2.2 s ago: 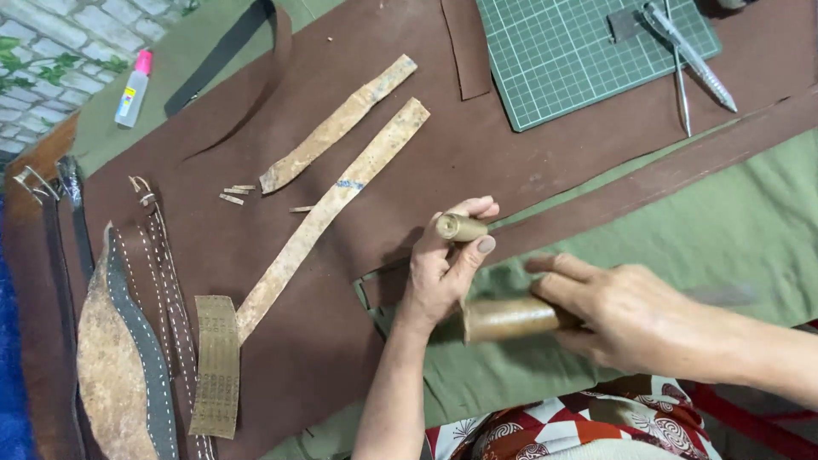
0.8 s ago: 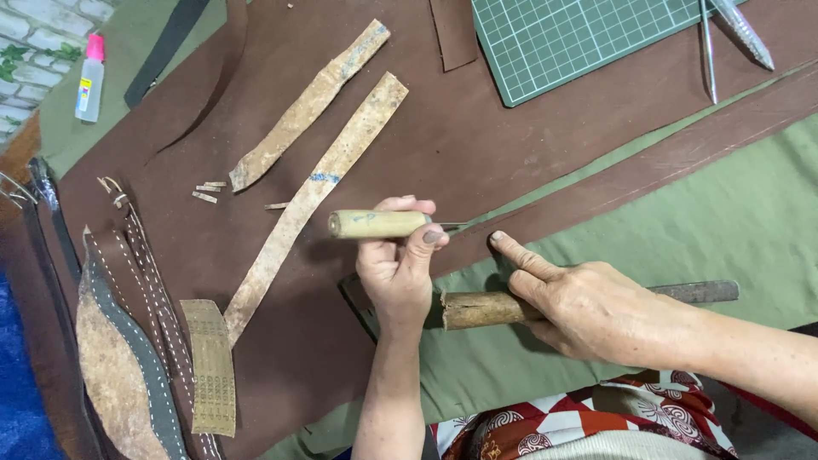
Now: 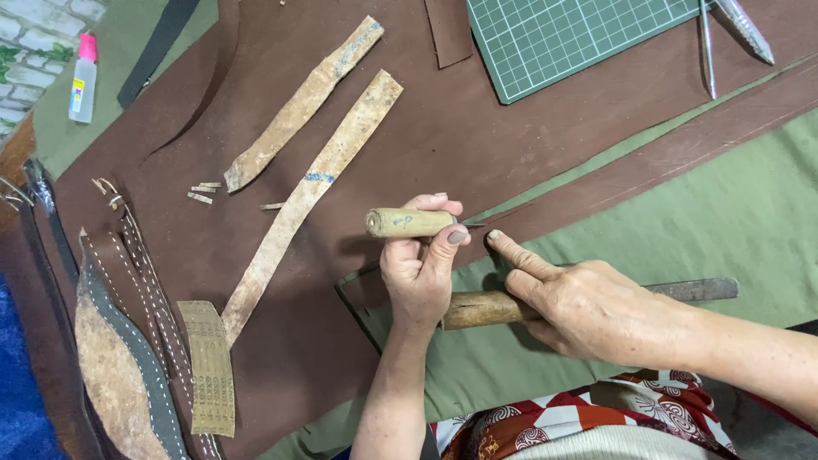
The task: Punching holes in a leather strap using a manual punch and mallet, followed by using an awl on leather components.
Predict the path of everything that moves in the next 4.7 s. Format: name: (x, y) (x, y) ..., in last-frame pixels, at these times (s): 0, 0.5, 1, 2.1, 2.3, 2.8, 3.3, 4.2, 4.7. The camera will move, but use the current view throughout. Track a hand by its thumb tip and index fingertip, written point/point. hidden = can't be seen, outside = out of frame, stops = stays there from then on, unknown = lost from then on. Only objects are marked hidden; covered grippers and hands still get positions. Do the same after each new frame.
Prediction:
awl with light wooden handle: (424, 224) (426, 222) (429, 222) hidden hidden (472, 227) (457, 223) (376, 204) (398, 199)
large chisel with split wooden handle, used as mallet: (585, 302) (584, 301) (586, 300) (680, 327) hidden (640, 332) (621, 309) (497, 257) (412, 127)
left hand: (456, 226)/(452, 216) (458, 227)/(453, 213) (464, 228)/(455, 211) (483, 240)/(468, 258) (493, 237)/(478, 210) (488, 250)/(483, 219) (511, 237)/(461, 212) (370, 204)/(373, 180) (395, 200)/(378, 180)
right hand: (535, 317)/(543, 307) (538, 317)/(540, 304) (535, 318)/(544, 308) (570, 256)/(458, 212) (544, 348)/(538, 221) (573, 328)/(551, 288) (570, 318)/(552, 294) (495, 217)/(483, 200) (445, 133)/(427, 114)

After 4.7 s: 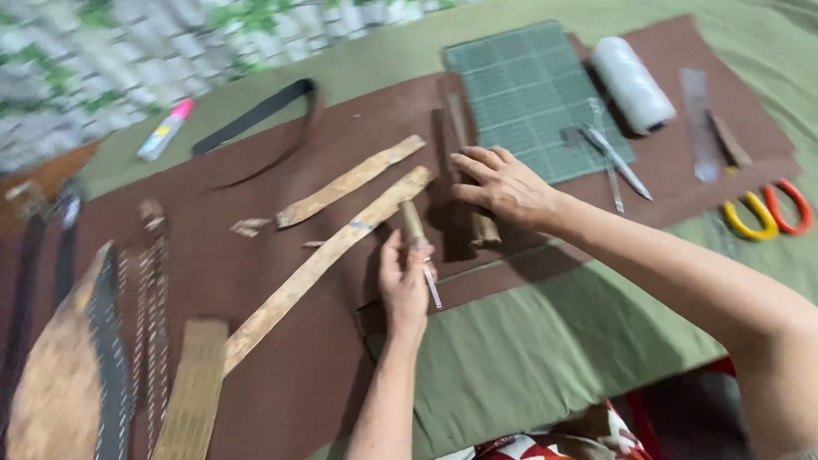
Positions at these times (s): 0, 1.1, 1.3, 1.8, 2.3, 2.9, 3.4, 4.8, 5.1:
awl with light wooden handle: (419, 245) (437, 244) (438, 244) (439, 240) (424, 240) (427, 238) (429, 233) (469, 249) (475, 243)
large chisel with split wooden handle, used as mallet: (469, 172) (678, 101) (664, 98) stops
spool of white thread: (633, 84) (633, 84) (633, 84) (625, 66) (495, 146) (493, 205) stops
left hand: (421, 242)/(404, 232) (445, 248)/(419, 232) (447, 247)/(422, 231) (449, 249)/(423, 230) (427, 243)/(407, 228) (433, 240)/(410, 223) (437, 241)/(414, 222) (490, 266)/(456, 235) (493, 266)/(467, 233)
right hand: (462, 202)/(452, 188) (670, 88)/(675, 100) (682, 82)/(683, 73) (624, 107)/(644, 54) (526, 181)/(506, 124) (594, 225)/(589, 202) (678, 198)/(682, 199) (505, 213)/(505, 188) (498, 236)/(493, 216)

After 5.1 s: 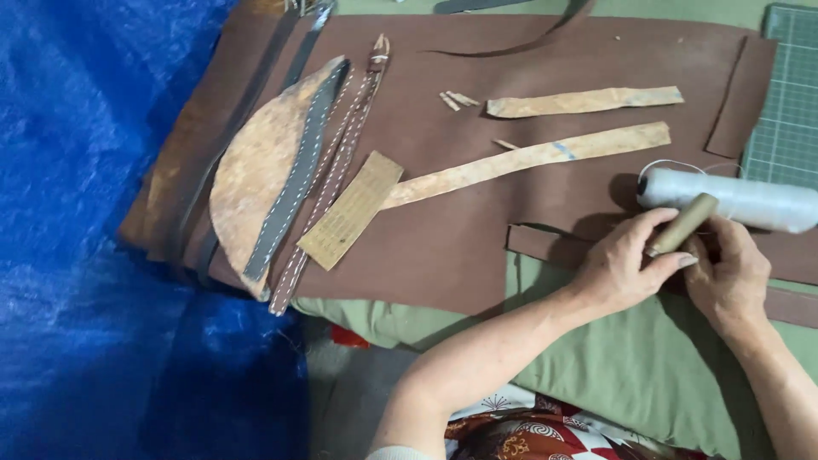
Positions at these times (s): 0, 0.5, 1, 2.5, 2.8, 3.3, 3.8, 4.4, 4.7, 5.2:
awl with light wooden handle: (677, 229) (672, 223) (706, 276) outside outside outside outside outside outside outside
spool of white thread: (730, 201) (730, 201) (730, 201) (700, 170) (683, 145) (685, 155) (689, 164) stops
left hand: (685, 260)/(674, 215) (679, 250)/(669, 205) (702, 283)/(709, 242) (659, 199)/(675, 145) (638, 172)/(662, 128) (638, 185)/(669, 124) (643, 194)/(661, 135) (725, 411)/(762, 431) (685, 339)/(700, 346) (630, 300)/(640, 300)
right hand: (692, 241)/(701, 218) (688, 236)/(690, 221) (716, 282)/(722, 264) outside outside outside outside (808, 450)/(802, 447) (753, 420)/(739, 427) (764, 406)/(762, 422)

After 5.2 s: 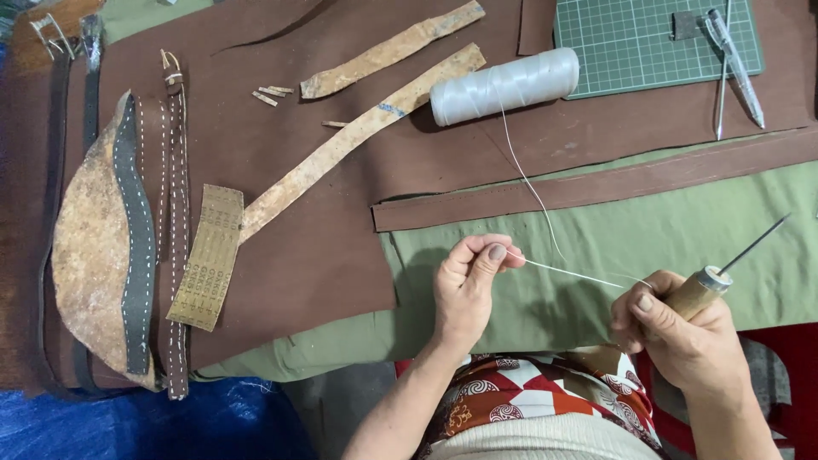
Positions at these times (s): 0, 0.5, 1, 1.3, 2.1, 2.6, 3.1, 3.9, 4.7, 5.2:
awl with light wooden handle: (708, 284) (713, 276) (728, 252) (650, 294) (480, 318) (474, 320) (477, 316) (479, 317) (473, 317) (471, 316)
long brown leather strap: (677, 170) (677, 170) (674, 170) (666, 172) (631, 180) (631, 180) (627, 180) stops
left hand: (497, 249)/(508, 244) (470, 265)/(465, 247) (398, 219)/(375, 201) (424, 234)/(411, 232) (432, 285)/(422, 263) (432, 285)/(421, 265) (422, 285)/(419, 264) (424, 283)/(422, 271) (419, 285)/(420, 284) (419, 284)/(423, 284)
right hand: (638, 299)/(642, 314) (647, 293)/(651, 305) (669, 271)/(710, 211) (608, 315)/(606, 285) (492, 334)/(470, 305) (485, 336)/(462, 307) (489, 333)/(468, 303) (491, 329)/(461, 309) (484, 342)/(466, 304) (480, 345)/(472, 301)

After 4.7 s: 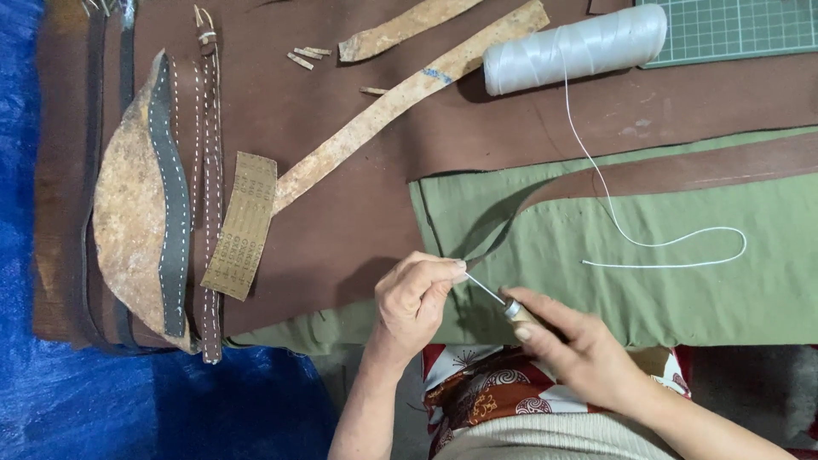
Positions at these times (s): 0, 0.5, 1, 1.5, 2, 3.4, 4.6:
long brown leather strap: (709, 167) (708, 168) (707, 163) (708, 163) (709, 168) (762, 182) (753, 176)
left hand: (459, 272)/(460, 272) (459, 271)/(464, 272) (463, 269)/(468, 272) (463, 269)/(470, 273) (470, 274)/(460, 255) (532, 299)/(544, 303) (517, 311)/(530, 312)
right hand: (523, 336)/(504, 293) (518, 338)/(512, 291) (521, 340)/(519, 290) (516, 339)/(514, 294) (531, 325)/(504, 297) (536, 266)/(513, 294) (544, 293)/(559, 323)

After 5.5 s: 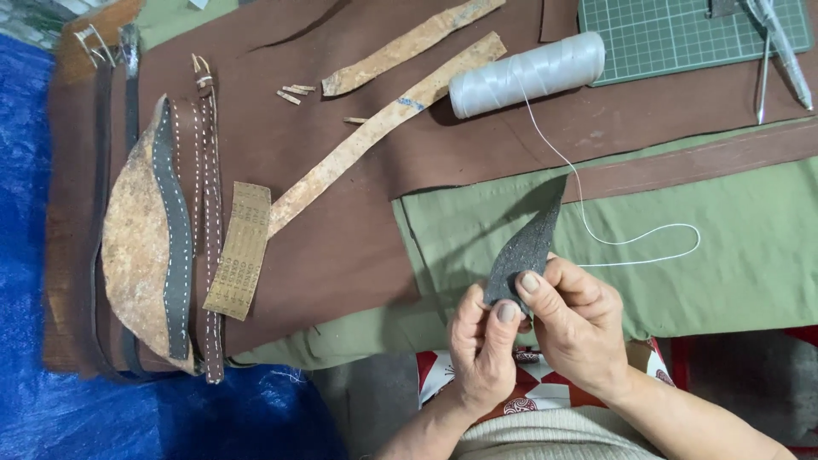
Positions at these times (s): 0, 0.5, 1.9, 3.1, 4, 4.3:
long brown leather strap: (675, 166) (687, 177) (683, 166) (701, 165) (683, 152) (683, 160)
left hand: (508, 307)/(514, 318) (526, 314)/(512, 326) (509, 311)/(514, 303) (525, 302)/(528, 308) (518, 239)/(511, 253) (523, 242)/(517, 251)
right hand: (523, 280)/(548, 314) (528, 277)/(550, 315) (536, 284)/(553, 317) (550, 269)/(548, 304) (541, 214)/(556, 247) (523, 203)/(534, 237)

